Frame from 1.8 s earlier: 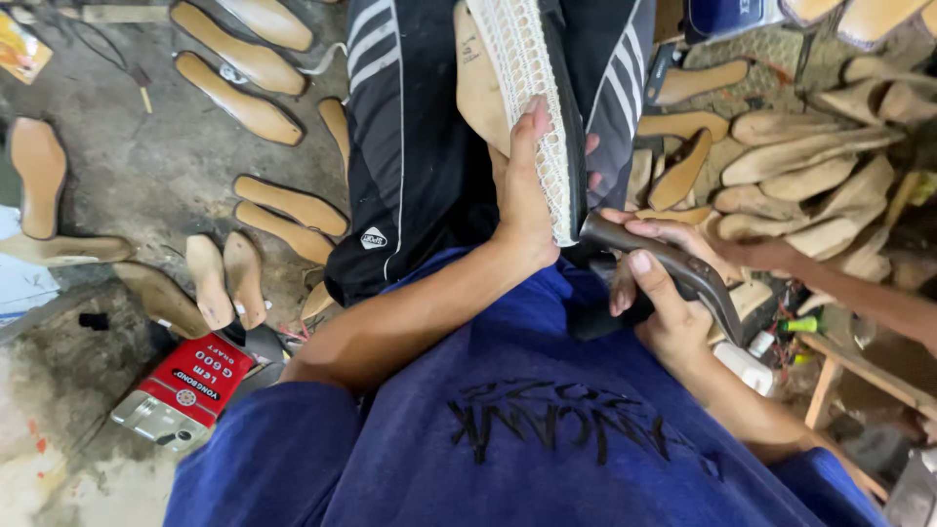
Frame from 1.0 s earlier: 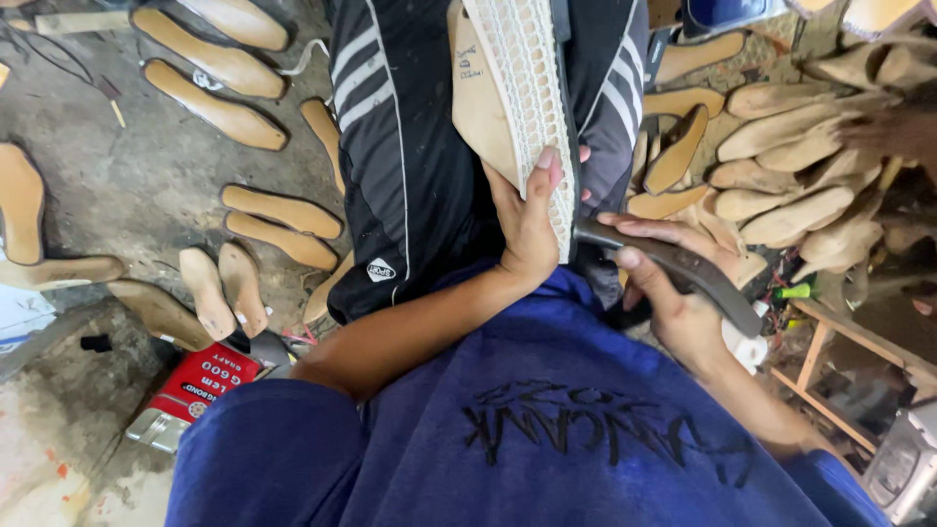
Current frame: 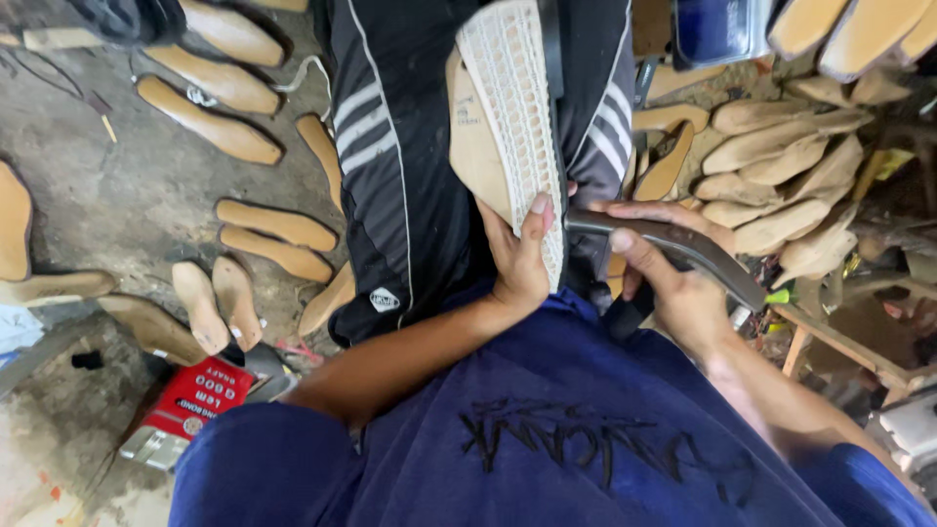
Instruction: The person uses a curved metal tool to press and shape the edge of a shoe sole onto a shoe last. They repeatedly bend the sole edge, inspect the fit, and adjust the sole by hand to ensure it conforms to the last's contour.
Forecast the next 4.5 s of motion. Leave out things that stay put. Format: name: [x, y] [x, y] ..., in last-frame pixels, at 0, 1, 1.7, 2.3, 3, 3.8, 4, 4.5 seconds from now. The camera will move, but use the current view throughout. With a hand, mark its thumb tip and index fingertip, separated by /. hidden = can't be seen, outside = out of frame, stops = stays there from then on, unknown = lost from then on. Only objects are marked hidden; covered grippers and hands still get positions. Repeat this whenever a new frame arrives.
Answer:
white woven shoe with black sole on a wooden last: [514, 132] [534, 168] [535, 276] [523, 228] [520, 237] [517, 226] stops
curved metal cobbler's hammer with black handle: [659, 252] [688, 207] [643, 275] [656, 243] [651, 243] [652, 202] [658, 197] [685, 165]
left hand: [542, 218]/[501, 172] [568, 238]/[532, 193] [509, 256]/[488, 214] [540, 149]/[537, 129] [540, 154]/[548, 133] [541, 168]/[540, 133] stops
right hand: [628, 254]/[620, 234] [640, 187]/[638, 170] [637, 255]/[614, 236] [611, 234]/[612, 217] [622, 237]/[615, 213] [639, 200]/[618, 185] [635, 190]/[619, 171] [625, 169]/[622, 143]

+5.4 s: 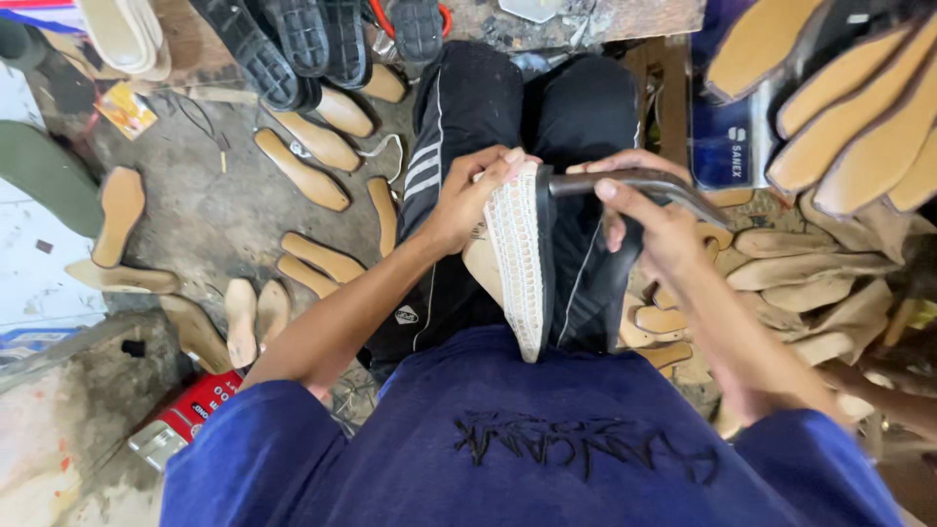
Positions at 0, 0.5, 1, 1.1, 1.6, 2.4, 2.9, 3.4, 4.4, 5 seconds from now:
white woven shoe with black sole on a wooden last: [514, 252] [536, 235] [541, 230] [539, 226] [555, 217] [549, 216] [520, 254] [531, 236] [539, 234] [539, 229]
curved metal cobbler's hammer with black handle: [638, 193] [618, 288] [625, 306] [620, 303] [656, 290] [680, 291] [631, 343] [633, 347] [643, 297] [629, 292]
left hand: [519, 160]/[541, 164] [539, 219]/[538, 215] [526, 218]/[523, 223] [521, 211]/[518, 217] [536, 192]/[526, 200] [545, 238]/[530, 242] [500, 257]/[521, 241] [525, 264]/[529, 245] [536, 288]/[530, 264] [538, 283]/[536, 265]
right hand: [602, 186]/[596, 172] [625, 280]/[616, 249] [618, 299]/[610, 270] [615, 296]/[605, 268] [637, 280]/[620, 253] [632, 286]/[632, 261] [633, 336]/[616, 313] [600, 337]/[599, 325] [588, 295]/[585, 279] [597, 276]/[596, 265]

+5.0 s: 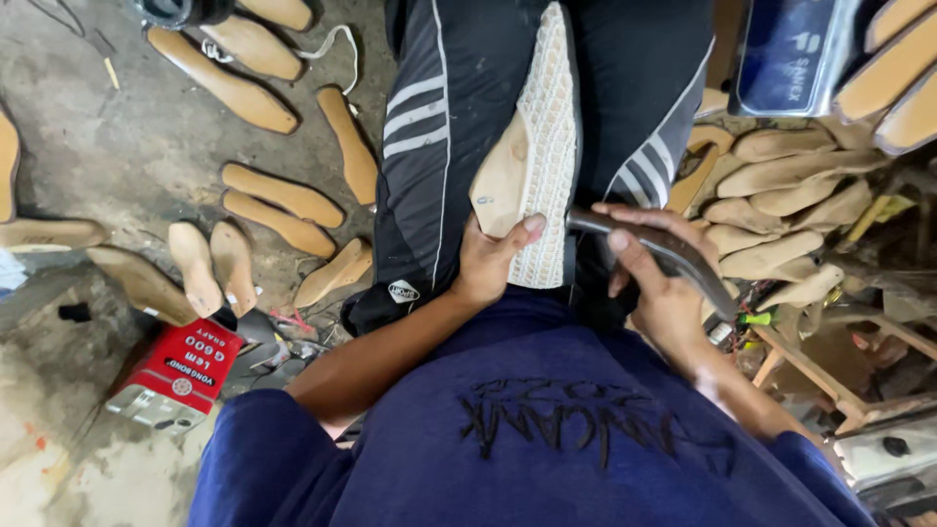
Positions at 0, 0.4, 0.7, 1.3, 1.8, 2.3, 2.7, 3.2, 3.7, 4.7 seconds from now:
white woven shoe with black sole on a wooden last: [536, 158] [539, 160] [539, 162] [535, 166] [532, 164] [533, 166] [528, 147] [578, 41] outside outside
curved metal cobbler's hammer with black handle: [651, 249] [662, 220] [670, 202] [669, 196] [694, 184] [706, 162] [685, 153] [874, 154] [745, 94] [734, 106]
left hand: [536, 223]/[531, 200] [533, 229]/[525, 197] [540, 225]/[534, 199] [534, 231]/[528, 198] [531, 230]/[531, 205] [534, 232]/[533, 203] [529, 204]/[526, 174] [456, 11]/outside outside outside
right hand: [617, 231]/[612, 214] [632, 207]/[630, 190] [630, 184]/[629, 164] [648, 178]/[635, 154] [625, 175]/[632, 151] [609, 155]/[614, 120] [658, 122]/[655, 137] [797, 201]/[845, 147] [691, 135]/[695, 114] [683, 140]/[670, 131]

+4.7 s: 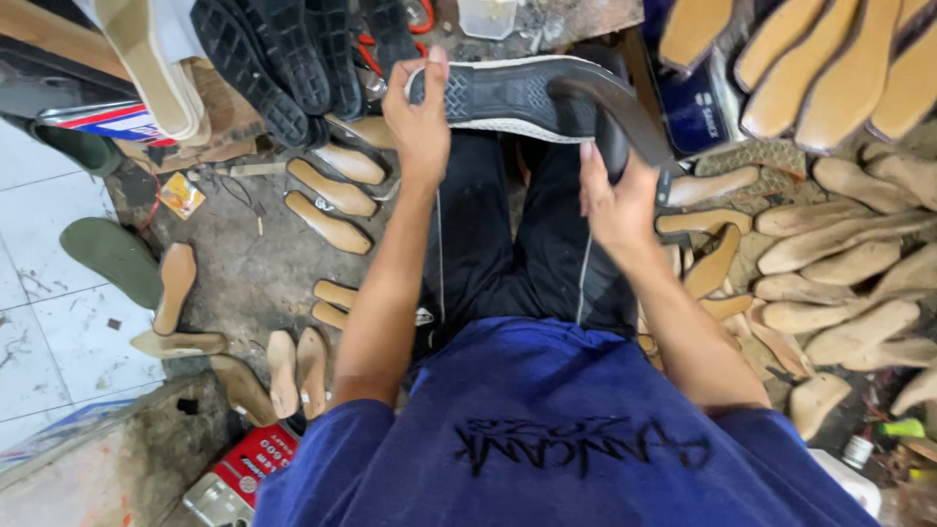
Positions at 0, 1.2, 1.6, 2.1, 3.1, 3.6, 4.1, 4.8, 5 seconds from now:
white woven shoe with black sole on a wooden last: [515, 97] [517, 102] [518, 98] [532, 97] [532, 106] [532, 128] [541, 145] [558, 135] [524, 152]
curved metal cobbler's hammer with black handle: [615, 120] [773, 172] [666, 146] [533, 152] [639, 185] [595, 302] [589, 335] stops
left hand: [436, 62]/[439, 72] [420, 61]/[425, 77] [417, 57]/[432, 67] [415, 53]/[452, 52] [394, 70]/[452, 65] [393, 111]/[435, 95] [449, 126]/[502, 82] [527, 211]/[521, 65] [561, 209]/[512, 91]
right hand: [588, 146]/[587, 151] [690, 173]/[671, 171] [667, 167]/[654, 187] [517, 168]/[513, 138] [551, 175]/[549, 175] [601, 283]/[607, 264] [556, 193]/[607, 105] [565, 189]/[598, 88] [562, 218]/[576, 88]

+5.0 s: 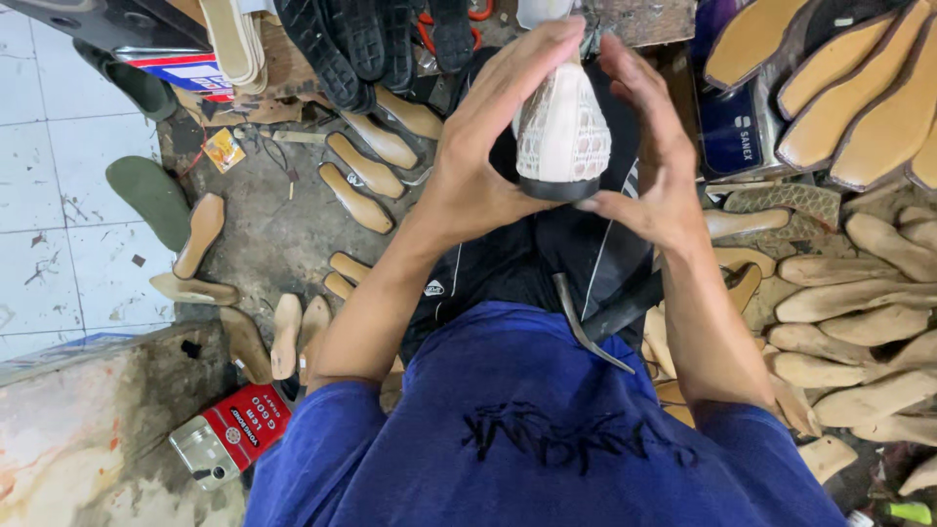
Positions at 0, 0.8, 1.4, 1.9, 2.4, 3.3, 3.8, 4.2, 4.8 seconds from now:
white woven shoe with black sole on a wooden last: [562, 124] [553, 148] [610, 137] [610, 136] [612, 131] [588, 140] [574, 139] [572, 134] [579, 131]
left hand: [588, 182]/[563, 49] [568, 184]/[537, 80] [511, 145]/[466, 86] [447, 119]/[461, 86] [442, 108]/[475, 101] [572, 167]/[577, 124] [556, 157]/[568, 133] [560, 171]/[563, 127] [570, 179]/[562, 137]
right hand: [587, 201]/[621, 74] [534, 223]/[582, 123] [659, 155]/[692, 90] [748, 145]/[724, 90] [756, 119]/[722, 101] [624, 180]/[646, 102] [610, 175]/[635, 105] [607, 175]/[631, 104] [605, 181]/[627, 93]

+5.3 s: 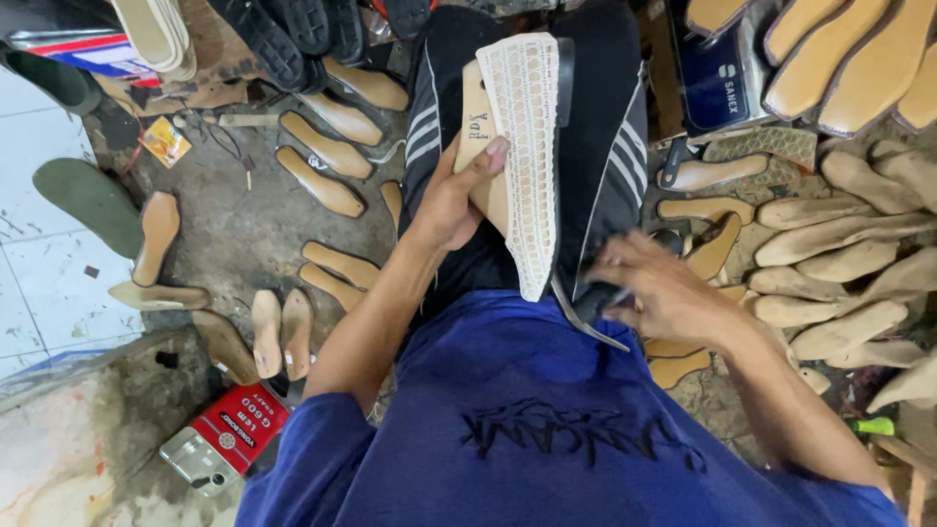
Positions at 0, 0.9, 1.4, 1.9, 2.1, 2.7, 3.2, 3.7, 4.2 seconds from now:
white woven shoe with black sole on a wooden last: [520, 154] [529, 200] [529, 187] [525, 205] [523, 204] [526, 204] [526, 202] [523, 202] [521, 193]
curved metal cobbler's hammer with black handle: [591, 305] [634, 164] [637, 130] [634, 156] [627, 146] [629, 150] [619, 178] [623, 182] [620, 166]
left hand: [501, 152]/[506, 117] [550, 128]/[552, 119] [555, 125]/[553, 114] [545, 134]/[548, 125] [547, 130]/[549, 121] [547, 129]/[551, 121] [547, 128]/[551, 119] [544, 124]/[550, 117] [545, 115]/[551, 108]
right hand: [601, 304]/[581, 267] [620, 165]/[606, 158] [603, 150]/[599, 147] [625, 153]/[603, 151] [609, 151]/[593, 149] [606, 153]/[597, 147] [592, 181]/[586, 176] [592, 179]/[583, 172] [572, 179]/[571, 172]

